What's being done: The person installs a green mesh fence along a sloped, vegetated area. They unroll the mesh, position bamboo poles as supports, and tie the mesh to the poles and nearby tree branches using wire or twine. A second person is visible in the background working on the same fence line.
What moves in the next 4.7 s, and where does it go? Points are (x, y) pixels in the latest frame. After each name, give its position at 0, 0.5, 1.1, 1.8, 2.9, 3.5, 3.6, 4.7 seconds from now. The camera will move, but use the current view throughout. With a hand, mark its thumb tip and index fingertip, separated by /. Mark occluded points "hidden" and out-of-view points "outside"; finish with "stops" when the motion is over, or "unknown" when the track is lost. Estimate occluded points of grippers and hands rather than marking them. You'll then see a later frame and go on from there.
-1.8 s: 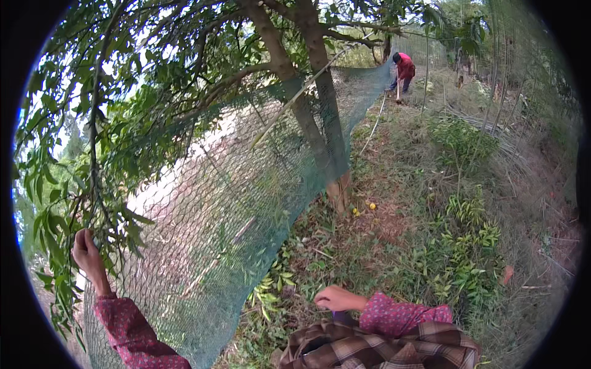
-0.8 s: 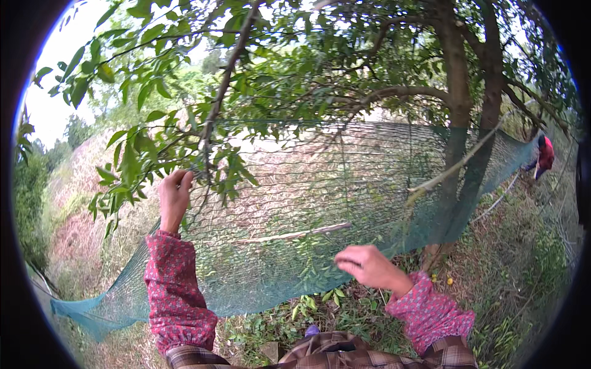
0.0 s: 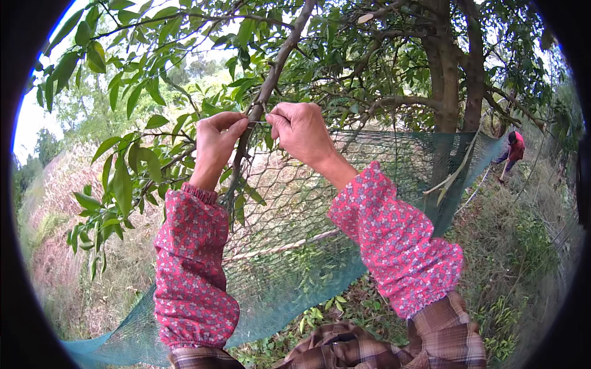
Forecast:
thin wire tie: (258, 123) (246, 124) (233, 126) (217, 129) (229, 107) (218, 148) (218, 149) (249, 167)
left hand: (243, 122)/(244, 118) (235, 116)/(239, 117) (245, 137)/(249, 133) (211, 142)/(207, 146) (215, 97)/(210, 101) (212, 167)/(210, 171) (228, 169)/(225, 172) (254, 180)/(253, 182)
right hand: (269, 117)/(275, 127) (260, 126)/(264, 134) (190, 126)/(194, 131) (227, 118)/(234, 123) (215, 146)/(214, 143) (224, 104)/(230, 109) (216, 110)/(222, 112) (255, 148)/(255, 142)

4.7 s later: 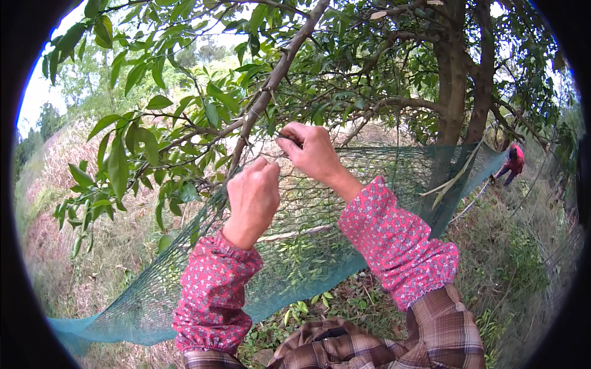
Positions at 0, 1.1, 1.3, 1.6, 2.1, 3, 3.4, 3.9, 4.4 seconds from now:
green mesh netting: (305, 226) (303, 228) (303, 228) (307, 226) (317, 259) (380, 242) (378, 238) (416, 209) (429, 193)
left hand: (277, 169)/(275, 172) (275, 173)/(268, 148) (264, 176)/(256, 153) (265, 169)/(257, 152) (283, 208)/(280, 207) (301, 261)/(294, 261) (309, 276)/(307, 278) (380, 239)/(379, 230) (421, 224)/(419, 216)
right hand: (280, 136)/(279, 129) (268, 137)/(256, 131) (268, 142)/(261, 141) (272, 144)/(278, 152) (300, 199)/(298, 197) (443, 298)/(441, 297) (468, 295)/(466, 295) (481, 234)/(479, 233) (483, 158)/(482, 157)

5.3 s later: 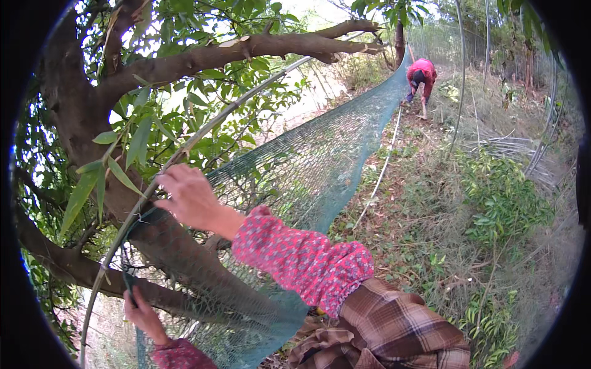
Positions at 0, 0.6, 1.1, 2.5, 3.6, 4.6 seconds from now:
thin wire tie: (139, 218) (139, 218) hidden (159, 204) (164, 207) (165, 207)
left hand: (135, 288)/(137, 289) (125, 287)/(119, 282) (160, 227)/(155, 222) (154, 220)/(153, 216) (160, 210)/(168, 210) (157, 209)/(169, 215)
right hand: (164, 205)/(172, 194) (190, 193)/(192, 188) (141, 198)/(147, 193) (167, 209)/(171, 207) (180, 204)/(184, 206) (174, 215)/(181, 221)

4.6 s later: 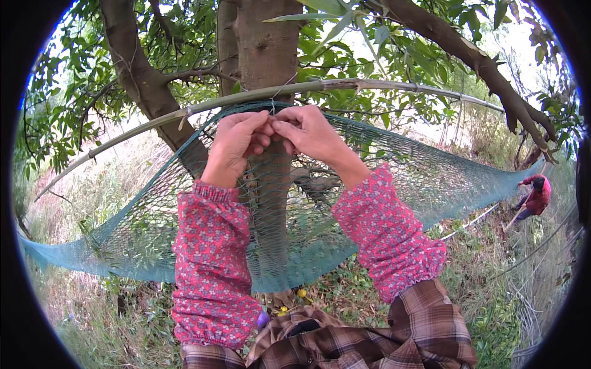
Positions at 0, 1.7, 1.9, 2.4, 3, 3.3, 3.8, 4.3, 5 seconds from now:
green mesh netting: (275, 203) (275, 203) (275, 203) (275, 203) (275, 203) (275, 203) (268, 196) (262, 195) (259, 196)
left hand: (264, 107)/(271, 121) (248, 112)/(266, 126) (263, 113)/(268, 121) (281, 121)/(288, 118) (271, 115)/(279, 117) (245, 134)/(241, 127) (240, 123)/(237, 117) (231, 128)/(216, 107) (235, 110)/(239, 112)
right hand: (276, 125)/(277, 134) (295, 114)/(300, 123) (276, 116)/(278, 122) (262, 119)/(276, 119) (262, 121)/(267, 120) (287, 106)/(289, 101) (285, 118)/(282, 114) (281, 116)/(280, 108) (281, 111)/(289, 106)

